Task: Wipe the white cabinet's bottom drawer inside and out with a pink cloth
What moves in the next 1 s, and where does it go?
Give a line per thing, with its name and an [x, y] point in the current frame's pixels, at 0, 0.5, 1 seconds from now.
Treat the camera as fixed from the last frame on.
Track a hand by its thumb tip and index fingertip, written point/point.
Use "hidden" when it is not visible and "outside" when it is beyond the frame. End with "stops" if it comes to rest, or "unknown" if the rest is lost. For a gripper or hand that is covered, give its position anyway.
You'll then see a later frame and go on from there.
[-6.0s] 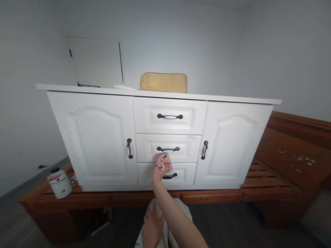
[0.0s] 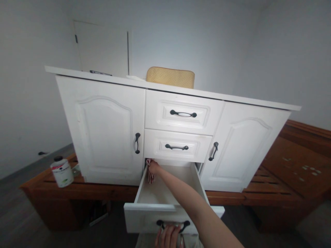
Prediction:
pink cloth: hidden [140, 201] [197, 202]

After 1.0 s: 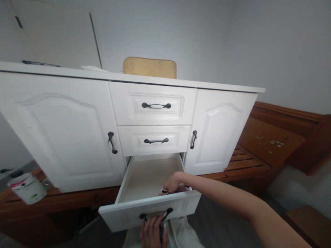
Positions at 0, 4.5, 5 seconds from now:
pink cloth: [178, 189] [206, 177] [166, 169]
white drawer with black handle: [154, 211] [157, 167] [157, 167]
left hand: [162, 225]/[162, 217] [149, 198]/[145, 191] [154, 205]/[145, 195]
right hand: [172, 198]/[172, 197] [205, 171]/[207, 169] unknown

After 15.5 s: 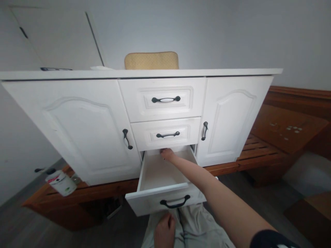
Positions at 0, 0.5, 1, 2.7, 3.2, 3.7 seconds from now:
pink cloth: [162, 151] [190, 163] [197, 172] [223, 199] [177, 152] [151, 167]
left hand: [171, 217]/[175, 217] [173, 217]/[176, 216] [169, 217]/[169, 211] [169, 176]/[169, 176] [170, 185]/[171, 187] [169, 191]/[170, 188]
right hand: [163, 159]/[163, 155] [185, 164]/[186, 161] [202, 170]/[198, 172] [223, 185]/[219, 190] [175, 147]/[177, 144] [150, 177]/[148, 172]

